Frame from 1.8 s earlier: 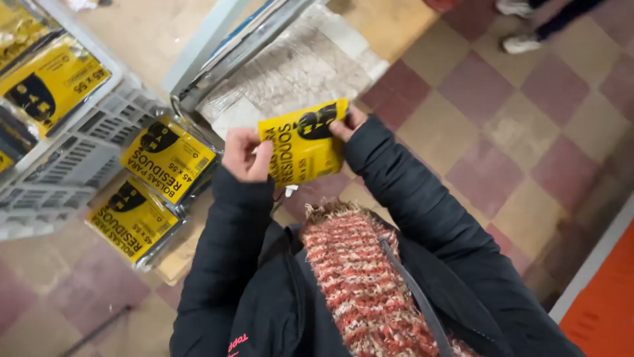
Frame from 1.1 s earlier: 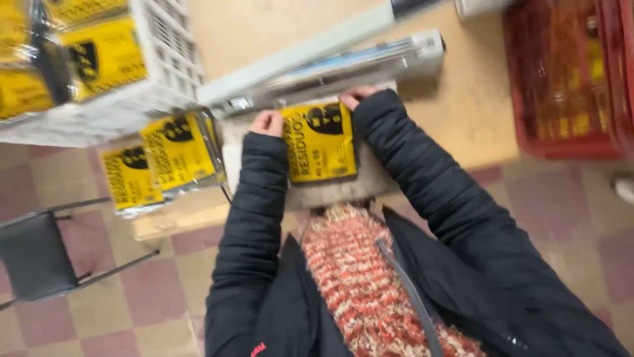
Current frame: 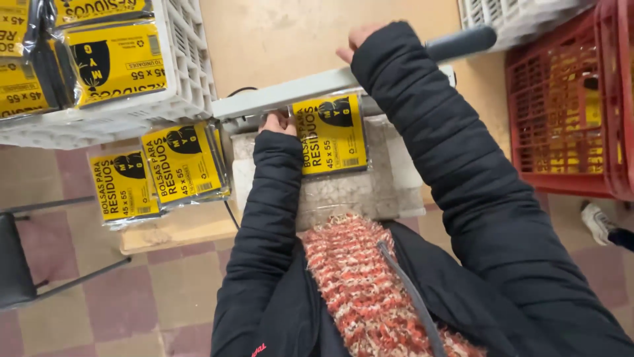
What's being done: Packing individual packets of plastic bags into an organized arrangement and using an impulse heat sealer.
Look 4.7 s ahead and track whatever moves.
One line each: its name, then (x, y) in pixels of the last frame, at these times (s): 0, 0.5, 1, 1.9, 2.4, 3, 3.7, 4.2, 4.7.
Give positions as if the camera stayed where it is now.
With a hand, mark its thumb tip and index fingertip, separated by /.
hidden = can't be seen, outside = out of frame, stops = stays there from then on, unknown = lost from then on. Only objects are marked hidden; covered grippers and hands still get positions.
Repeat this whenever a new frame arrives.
yellow packet of trash bags: (330, 134) (334, 136) (334, 136) (334, 136) (334, 136) (330, 131) (447, 153) (459, 134) (459, 134)
yellow packet of trash bags: (182, 162) (182, 162) (185, 164) (189, 166) (189, 201) (220, 211) (373, 185) (333, 142) (334, 134)
grey heat sealer lever with black handle: (355, 75) (349, 95) (355, 97) (351, 92) (350, 86) (367, 73) (367, 73) (367, 73) (369, 67)
left hand: (292, 115)/(284, 122) (286, 128)/(280, 134) (162, 164)/(142, 168) (159, 161)/(153, 160) (165, 203)/(153, 198) (196, 213)/(185, 206) (342, 184)/(341, 174) (301, 124)/(289, 123) (302, 120)/(289, 123)
right hand: (341, 47)/(356, 45) (341, 70)/(357, 71) (351, 68)/(356, 69) (350, 67)/(365, 72) (355, 62)/(365, 59) (346, 129)/(354, 110) (441, 146)/(448, 124) (357, 109)/(364, 110) (341, 71)/(353, 70)

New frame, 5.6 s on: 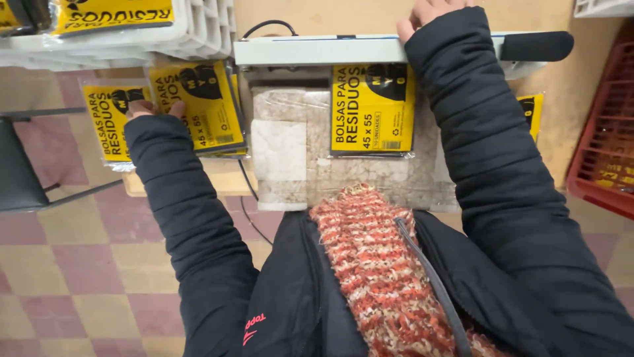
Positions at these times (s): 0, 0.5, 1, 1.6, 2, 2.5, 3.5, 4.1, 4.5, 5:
yellow packet of trash bags: (372, 109) (372, 109) (372, 109) (372, 98) (367, 92) (442, 191) (452, 165) (543, 140) stops
yellow packet of trash bags: (196, 107) (196, 103) (203, 96) (183, 137) (314, 161) (356, 222) (356, 222) (345, 154) (364, 145) (371, 106)
grey heat sealer lever with black handle: (401, 49) (401, 49) (404, 46) (447, 70) (447, 70) (447, 70) (447, 70) (447, 70) (447, 70) (458, 48)
left hand: (179, 105)/(149, 106) (173, 102)/(153, 106) (188, 101)/(156, 98) (169, 152)/(150, 149) (291, 156)/(285, 143) (423, 165)/(425, 149) (413, 148)/(419, 140) (323, 115)/(308, 106) (330, 113)/(323, 109) (327, 79)/(319, 78)
right hand: (413, 26)/(420, 26) (404, 23)/(419, 27) (409, 8)/(421, 6) (388, 98)/(421, 80) (404, 96)/(419, 84) (484, 168)/(503, 178) (507, 163)/(528, 155) (427, 134)/(441, 116) (404, 105)/(403, 102) (426, 50)/(428, 48)

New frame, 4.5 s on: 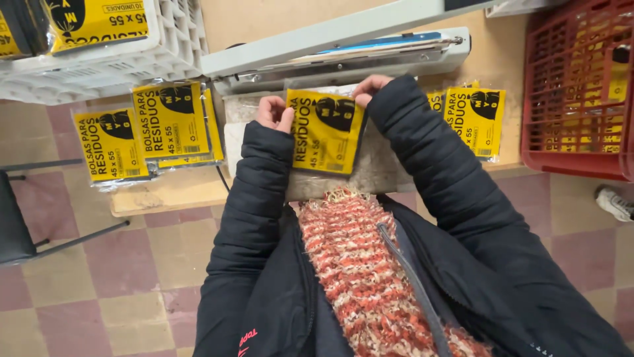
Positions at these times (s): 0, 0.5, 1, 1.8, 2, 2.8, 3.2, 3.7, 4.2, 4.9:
yellow packet of trash bags: (324, 131) (325, 96) (322, 96) (322, 96) (322, 96) (322, 96) (315, 93) (441, 113) (491, 92) (491, 92)
yellow packet of trash bags: (171, 120) (171, 120) (171, 120) (170, 117) (170, 119) (172, 158) (195, 154) (311, 142) (335, 126) (326, 93)
grey heat sealer lever with black handle: (367, 23) (366, 13) (342, 49) (348, 50) (349, 50) (352, 29) (355, 15) (355, 15) (355, 15) (368, 18)
left hand: (291, 107)/(285, 104) (286, 81)/(280, 81) (280, 87)/(274, 90) (151, 121)/(139, 118) (151, 124)/(138, 121) (161, 168)/(153, 164) (182, 156)/(172, 152) (287, 147)/(284, 140) (297, 107)/(301, 108) (287, 73)/(284, 79)
right hand: (357, 96)/(356, 94) (349, 28)/(351, 26) (341, 32)/(350, 29) (345, 27)/(357, 25) (345, 27)/(357, 25) (368, 6)/(364, 6) (354, 92)/(366, 69) (456, 112)/(474, 104) (373, 89)/(371, 87) (333, 1)/(351, 2)

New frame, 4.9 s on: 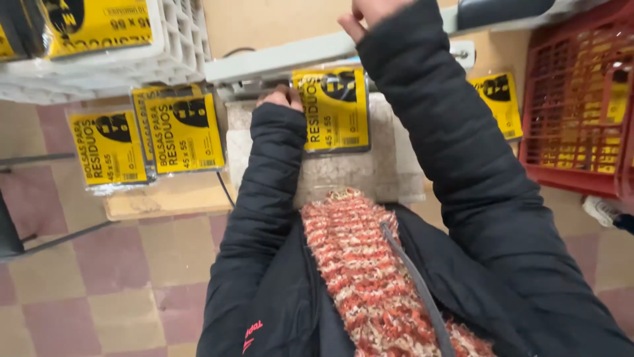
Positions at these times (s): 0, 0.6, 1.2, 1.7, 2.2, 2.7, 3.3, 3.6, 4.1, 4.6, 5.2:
yellow packet of trash bags: (332, 109) (332, 115) (332, 115) (332, 115) (330, 107) (327, 96) (393, 173) (395, 164) (478, 114) (489, 115) (489, 115)
yellow packet of trash bags: (184, 133) (184, 133) (192, 133) (192, 148) (219, 157) (281, 153) (330, 207) (330, 207) (309, 158) (325, 160) (352, 159)
grey heat sealer lever with black handle: (378, 42) (353, 65) (352, 62) (352, 59) (382, 46) stops
left hand: (294, 89)/(290, 94) (241, 105)/(238, 113) (175, 124)/(145, 103) (165, 156)/(150, 147) (198, 163)/(185, 164) (257, 145)/(249, 137) (371, 150)/(366, 145) (376, 138)/(366, 140) (287, 130)/(266, 116) (302, 134)/(295, 131) (308, 165)/(312, 164)
right hand: (345, 24)/(362, 26) (356, 43)/(362, 43) (352, 44)/(356, 46) (350, 33)/(355, 35) (349, 95)/(368, 84) (352, 86)/(364, 67) (426, 167)/(431, 143) (428, 162)/(430, 143) (494, 118)/(510, 101) (360, 144)/(363, 123) (405, 149)/(399, 145)

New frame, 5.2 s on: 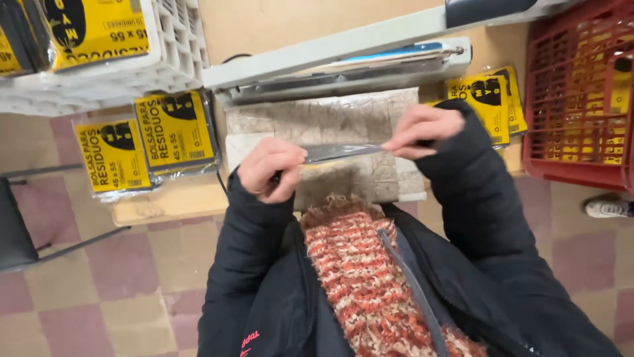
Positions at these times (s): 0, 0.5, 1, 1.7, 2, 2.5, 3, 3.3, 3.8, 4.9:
yellow packet of trash bags: (342, 155) (330, 121) (331, 111) (337, 116) (337, 116) (337, 116) (337, 116) (336, 104) (391, 112) (477, 104)
yellow packet of trash bags: (174, 129) (174, 129) (174, 129) (173, 130) (178, 127) (183, 132) (190, 137) (181, 136) (261, 130) (331, 111)
grey heat sealer lever with black handle: (371, 37) (371, 37) (359, 48) (345, 60) (347, 57) (348, 61) (349, 67) (371, 31) stops
left hand: (294, 160)/(298, 159) (289, 106)/(279, 105) (290, 91)/(282, 94) (166, 135)/(131, 132) (156, 132)/(139, 133) (154, 142)/(135, 136) (183, 147)/(166, 152) (167, 145)/(157, 150) (237, 144)/(225, 136) (293, 91)/(289, 93)
right hand: (393, 142)/(387, 139) (352, 78)/(354, 74) (335, 19)/(354, 16) (343, 32)/(356, 38) (346, 28)/(358, 34) (346, 29)/(359, 36) (363, 19)/(366, 33) (355, 86)/(367, 81) (419, 109)/(438, 85) (365, 67)/(371, 70)

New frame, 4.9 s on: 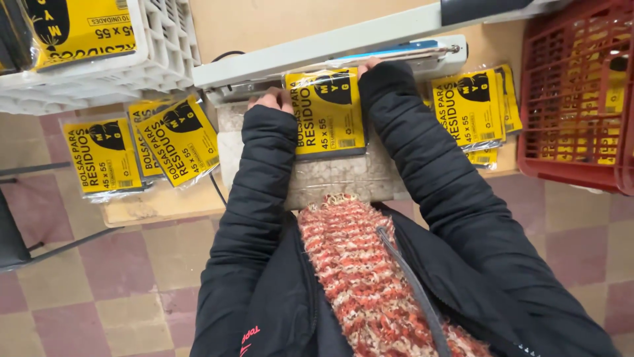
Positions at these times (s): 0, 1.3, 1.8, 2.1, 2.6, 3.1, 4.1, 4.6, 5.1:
yellow packet of trash bags: (325, 111) (325, 111) (325, 111) (325, 111) (325, 111) (319, 109) (470, 105) stops
yellow packet of trash bags: (181, 142) (178, 134) (170, 130) (150, 146) (143, 183) (189, 160) (327, 114) (324, 109) (321, 111)
grey heat sealer lever with black handle: (367, 34) (340, 59) (336, 58) (337, 58) (349, 53) (357, 36) (357, 36) (357, 36) (334, 58)
left hand: (286, 91)/(282, 92) (180, 148)/(144, 152) (160, 145)/(148, 149) (146, 158)/(130, 151) (139, 184)/(127, 177) (178, 161)/(170, 154) (288, 101)/(285, 102) (285, 89)/(281, 94) (279, 99)/(274, 105)
right hand: (361, 65)/(366, 69) (329, 46)/(354, 46) (326, 48)/(353, 45) (327, 48)/(353, 45) (352, 28)/(360, 31) (386, 85)/(395, 79) (346, 79)/(356, 73) (340, 75)/(356, 75) (341, 42)/(334, 33)

